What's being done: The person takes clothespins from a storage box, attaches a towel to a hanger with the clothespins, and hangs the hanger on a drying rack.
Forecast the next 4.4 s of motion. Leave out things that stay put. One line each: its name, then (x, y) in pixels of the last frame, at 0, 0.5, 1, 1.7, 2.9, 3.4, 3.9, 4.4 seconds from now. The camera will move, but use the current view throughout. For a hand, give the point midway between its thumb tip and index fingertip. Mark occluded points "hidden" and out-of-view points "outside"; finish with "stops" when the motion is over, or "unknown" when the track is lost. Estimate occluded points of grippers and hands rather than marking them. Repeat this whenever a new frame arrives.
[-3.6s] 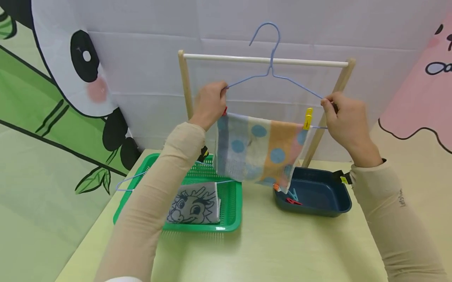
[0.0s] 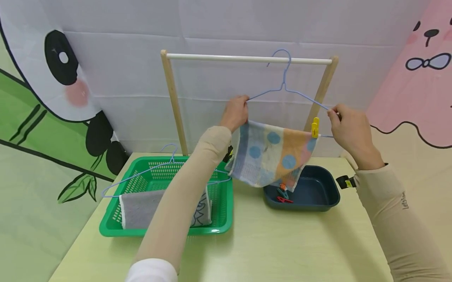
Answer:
colorful polka-dot towel: (273, 155) (279, 154) (282, 150) (284, 150) (282, 153) stops
right hand: (323, 114) (325, 113) (327, 110) (325, 110) (329, 113) (320, 125) (292, 165) (282, 187)

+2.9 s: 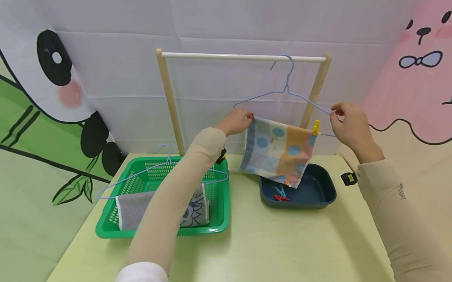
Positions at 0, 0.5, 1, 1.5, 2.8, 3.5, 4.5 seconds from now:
blue wire hanger: (169, 161) (169, 161) (169, 161) (169, 161) (169, 160) (168, 158) (161, 151)
gray cartoon-print towel: (145, 208) (145, 208) (145, 208) (145, 208) (145, 208) (165, 208) (164, 207)
left hand: (246, 120) (221, 140) (184, 154) (162, 159) (161, 163) (164, 160) (161, 159)
right hand: (325, 111) (316, 123) (289, 163) (279, 186) (275, 184) (269, 185) (267, 191)

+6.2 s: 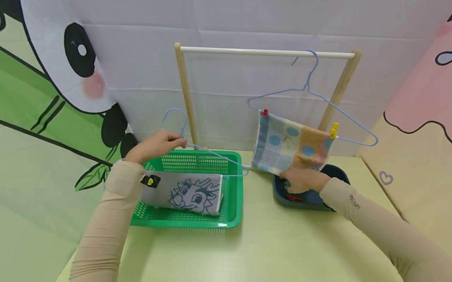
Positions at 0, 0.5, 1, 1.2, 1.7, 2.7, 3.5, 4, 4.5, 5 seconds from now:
blue wire hanger: (183, 139) (181, 137) (179, 133) (179, 132) (181, 129) (181, 130) (178, 126) (179, 125) (181, 126) (183, 127)
gray cartoon-print towel: (182, 193) (182, 191) (182, 189) (183, 188) (184, 186) (183, 187) (187, 182) (188, 181) stops
light blue clothespin: (287, 185) (289, 182) (290, 177) (289, 175) (283, 173) (253, 174) (239, 169) (236, 164) (232, 165) (231, 165)
left hand: (180, 145) (179, 142) (178, 139) (176, 138) (178, 136) (179, 138) (177, 133) (178, 133) (180, 134) (182, 134)
right hand: (276, 184) (277, 183) (275, 179) (274, 178) (269, 172) (244, 174) (232, 169) (229, 163) stops

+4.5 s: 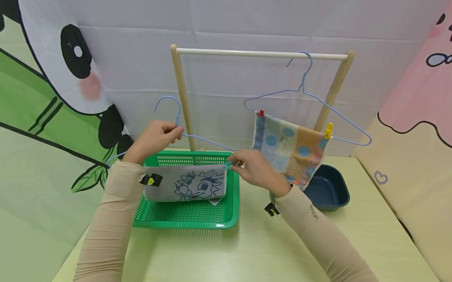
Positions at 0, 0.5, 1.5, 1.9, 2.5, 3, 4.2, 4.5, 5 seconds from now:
right hand: (223, 165) (223, 165) (217, 163) (217, 163) (216, 161) (219, 160) (261, 173) (269, 181) (276, 191)

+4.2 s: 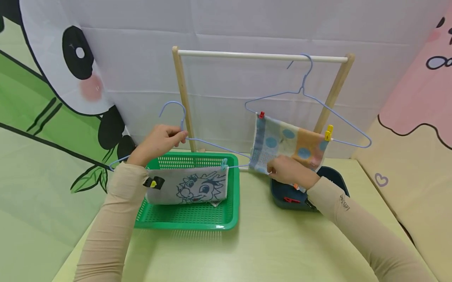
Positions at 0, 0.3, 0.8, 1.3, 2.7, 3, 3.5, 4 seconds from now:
right hand: (261, 175) (270, 183) (276, 193) (285, 198) (279, 198) (278, 197) stops

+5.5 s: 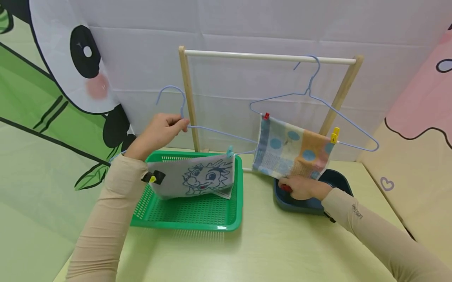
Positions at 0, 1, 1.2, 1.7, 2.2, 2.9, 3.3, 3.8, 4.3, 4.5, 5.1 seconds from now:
blue wire hanger: (182, 118) (192, 99) (195, 96) (207, 96) (216, 92) (227, 98) (232, 104) (236, 110) (239, 113) (239, 114) (240, 118)
gray cartoon-print towel: (193, 177) (201, 169) (205, 167) (214, 169) (224, 168) (233, 173) (235, 175) stops
light blue clothespin: (230, 152) (243, 135) (248, 133) (259, 131) (270, 126) (281, 129) (284, 132) (285, 135) stops
red clothespin: (285, 188) (282, 184) (281, 184) (276, 181) (270, 180) (263, 182) (259, 181) (252, 180) (250, 180) (247, 178) (239, 181)
left hand: (182, 126) (193, 109) (196, 107) (208, 107) (216, 103) (227, 109) (231, 115) (235, 119) (239, 122) (239, 125) (236, 128)
right hand: (278, 190) (274, 185) (274, 185) (269, 182) (263, 179) (256, 180) (252, 180) (246, 179) (245, 181) (242, 180) (234, 182)

